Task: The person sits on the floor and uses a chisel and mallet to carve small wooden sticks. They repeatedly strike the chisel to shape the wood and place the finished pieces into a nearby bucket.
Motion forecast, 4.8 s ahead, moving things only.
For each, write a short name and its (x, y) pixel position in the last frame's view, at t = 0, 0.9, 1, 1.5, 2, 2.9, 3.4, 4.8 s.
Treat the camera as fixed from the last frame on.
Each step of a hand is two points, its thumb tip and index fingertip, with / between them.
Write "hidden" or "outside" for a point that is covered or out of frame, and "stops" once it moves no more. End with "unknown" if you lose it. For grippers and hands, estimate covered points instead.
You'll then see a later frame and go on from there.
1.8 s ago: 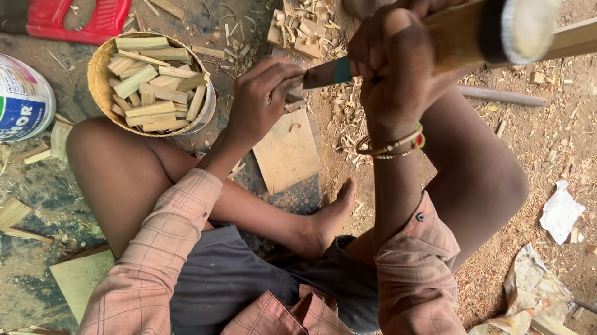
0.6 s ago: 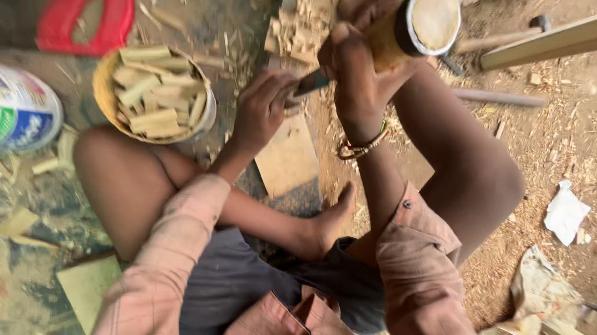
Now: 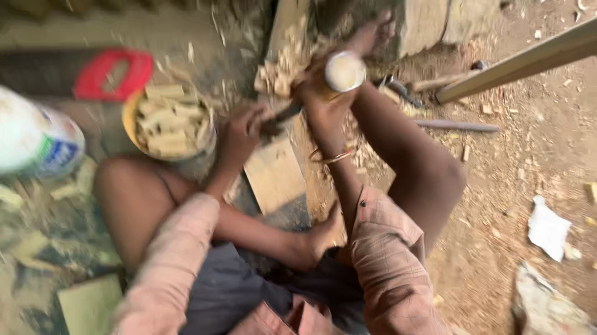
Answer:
blue-bladed chisel with wooden handle: (303, 102) (323, 184) (326, 192) (303, 190) (285, 166) (273, 154) (275, 143) (291, 162)
small pale wooden stick: (274, 106) (271, 99) (273, 100) (277, 94) (277, 92) (265, 77) hidden (262, 76)
left hand: (261, 116)/(265, 106) (271, 118)/(264, 110) (273, 120)/(266, 108) (272, 109)/(269, 105) (274, 121)/(269, 108) (267, 156)/(286, 178) (266, 145)/(287, 162) (253, 88)/(249, 83)
right hand: (302, 80)/(313, 69) (311, 236)/(313, 223) (312, 235)/(318, 209) (302, 232)/(318, 192) (286, 214)/(298, 172) (266, 209)/(280, 165) (276, 190)/(284, 148) (291, 204)/(306, 165)

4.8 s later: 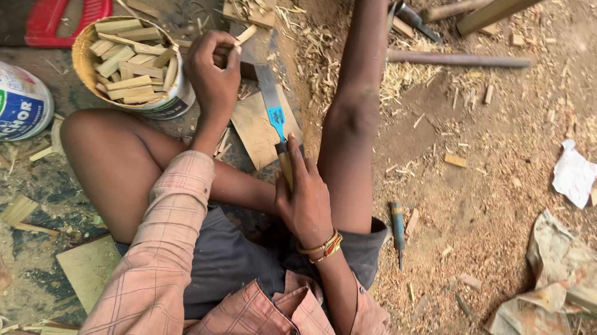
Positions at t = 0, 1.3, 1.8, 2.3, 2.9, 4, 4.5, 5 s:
blue-bladed chisel with wooden handle: (280, 131) (281, 125) (284, 122) (282, 120) (272, 102) (280, 121) (280, 117) (278, 110)
small pale wooden stick: (244, 35) (258, 48) hidden hidden (257, 26) (237, 48) (251, 42) (251, 47)
left hand: (236, 51)/(231, 44) (251, 57)/(244, 49) (257, 54)/(233, 43) (258, 56)/(236, 37) (274, 99)/(286, 124) (221, 48)/(217, 28) (247, 61)/(241, 56) (252, 55)/(244, 56)
right hand: (282, 176)/(296, 134) (282, 166)/(297, 130) (284, 164)/(296, 127) (286, 163)/(297, 119) (268, 159)/(285, 114) (280, 157)/(291, 123) (282, 152)/(292, 117) (283, 146)/(291, 112)

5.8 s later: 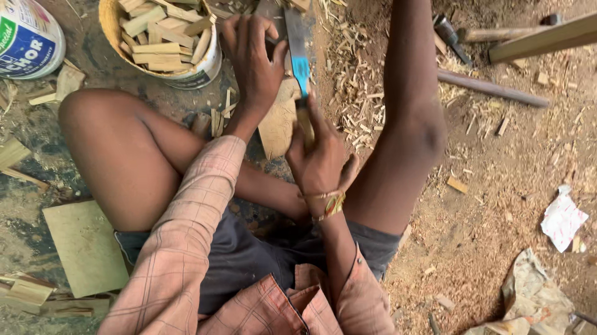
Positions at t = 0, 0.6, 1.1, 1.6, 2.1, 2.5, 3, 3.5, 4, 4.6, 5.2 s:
blue-bladed chisel with wooden handle: (303, 87) (314, 122) (308, 100) (301, 102) (293, 92) (283, 89) (284, 94) (288, 86) (319, 125) (317, 123) (305, 104)
small pale wooden stick: (291, 27) (289, 26) (287, 15) (285, 15) hidden hidden hidden hidden (276, 23) (300, 40) (285, 24)
left hand: (285, 43)/(270, 35) (288, 46)/(270, 37) (285, 46)/(270, 36) (282, 43)/(264, 28) (281, 46)/(264, 31) (279, 41)/(258, 30) (275, 47)/(256, 31) (273, 43)/(260, 28) (268, 40)/(253, 28) (294, 52)/(287, 48) (284, 44)/(275, 50)
right hand: (299, 129)/(313, 95) (313, 159)/(326, 129) (309, 141)/(319, 107) (305, 138)/(313, 100) (294, 136)/(299, 104) (286, 132)/(295, 95) (281, 136)/(291, 98) (289, 125)/(299, 93) (319, 161)/(334, 132) (316, 161)/(333, 130) (304, 140)/(321, 109)

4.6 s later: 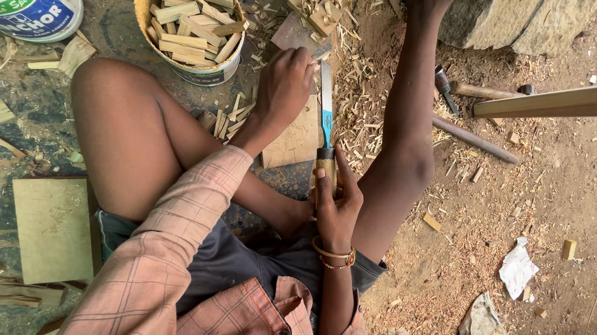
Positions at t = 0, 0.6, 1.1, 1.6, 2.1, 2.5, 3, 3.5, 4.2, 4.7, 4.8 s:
blue-bladed chisel with wooden handle: (326, 138) (321, 118) (315, 109) (303, 100) (327, 145) (315, 132) (308, 122) (287, 88) (310, 138) (322, 136) (322, 135)
small pale wooden stick: (317, 61) (309, 43) (303, 41) (305, 41) (307, 42) (306, 39) (305, 35) hidden hidden hidden hidden
left hand: (310, 70)/(304, 65) (305, 60)/(297, 64) (301, 61)/(300, 60) (305, 66)/(300, 59) (302, 63)/(303, 48) (299, 58)/(298, 54) (296, 56)/(283, 51) (287, 56)/(272, 56) (285, 58)/(274, 46) (275, 59)/(281, 42) (262, 53)/(264, 19)
right hand: (320, 172)/(338, 147) (315, 150)/(334, 125) (307, 144)/(325, 117) (288, 130)/(310, 105) (318, 178)/(335, 157) (307, 166)/(327, 140) (302, 157)/(319, 130) (289, 126)/(302, 100) (303, 171)/(323, 148) (313, 169)/(333, 147) (314, 168)/(333, 146)

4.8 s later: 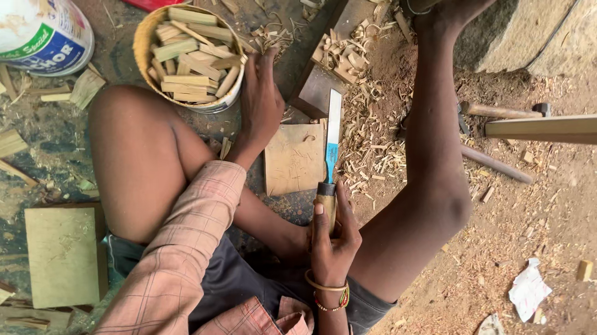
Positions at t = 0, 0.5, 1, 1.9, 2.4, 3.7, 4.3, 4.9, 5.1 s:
blue-bladed chisel with wooden handle: (330, 171) (332, 168) (342, 179) (327, 176) (329, 171) (319, 154) (318, 170) (322, 157) (332, 174)
left hand: (271, 85)/(274, 53) (274, 73)/(281, 55) (322, 94)/(323, 77) (313, 101)/(313, 87) (316, 98)/(313, 82) (313, 102)/(296, 78) (312, 100)/(299, 75) (315, 103)/(307, 81) (316, 106)/(313, 96)
right hand: (321, 206)/(342, 182) (323, 203)/(344, 178) (329, 210)/(353, 188) (319, 208)/(335, 186) (320, 202)/(339, 180) (314, 187)/(331, 167) (310, 201)/(327, 177) (314, 187)/(335, 165) (319, 201)/(342, 180)

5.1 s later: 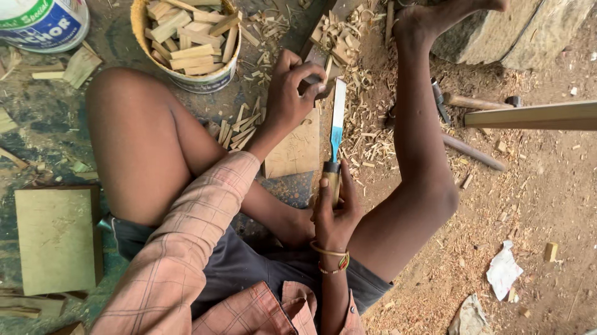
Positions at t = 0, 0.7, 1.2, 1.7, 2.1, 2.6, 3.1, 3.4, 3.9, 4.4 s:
blue-bladed chisel with wooden handle: (335, 153) (329, 148) (320, 124) (330, 156) (327, 151) (321, 147) (319, 123) (330, 135) (322, 144) (319, 139)
small pale wooden stick: (327, 70) (325, 63) (321, 56) (319, 68) (321, 64) (320, 59) (318, 62) (317, 64) (318, 57) (315, 53)
left hand: (317, 88)/(316, 78) (313, 81)/(306, 76) (309, 84)/(301, 78) (309, 82)/(312, 72) (310, 80)/(312, 72) (309, 80)/(305, 65) (309, 80)/(306, 66) (312, 80)/(307, 66) (310, 76)/(308, 70) (301, 73)/(293, 63)
right hand: (323, 178)/(344, 159) (322, 178)/(340, 155) (309, 156)/(327, 134) (320, 183)/(340, 163) (318, 180)/(337, 159) (313, 174)/(332, 150) (307, 153)/(325, 131) (319, 163)/(341, 143) (313, 173)/(332, 152) (313, 170)/(331, 147)

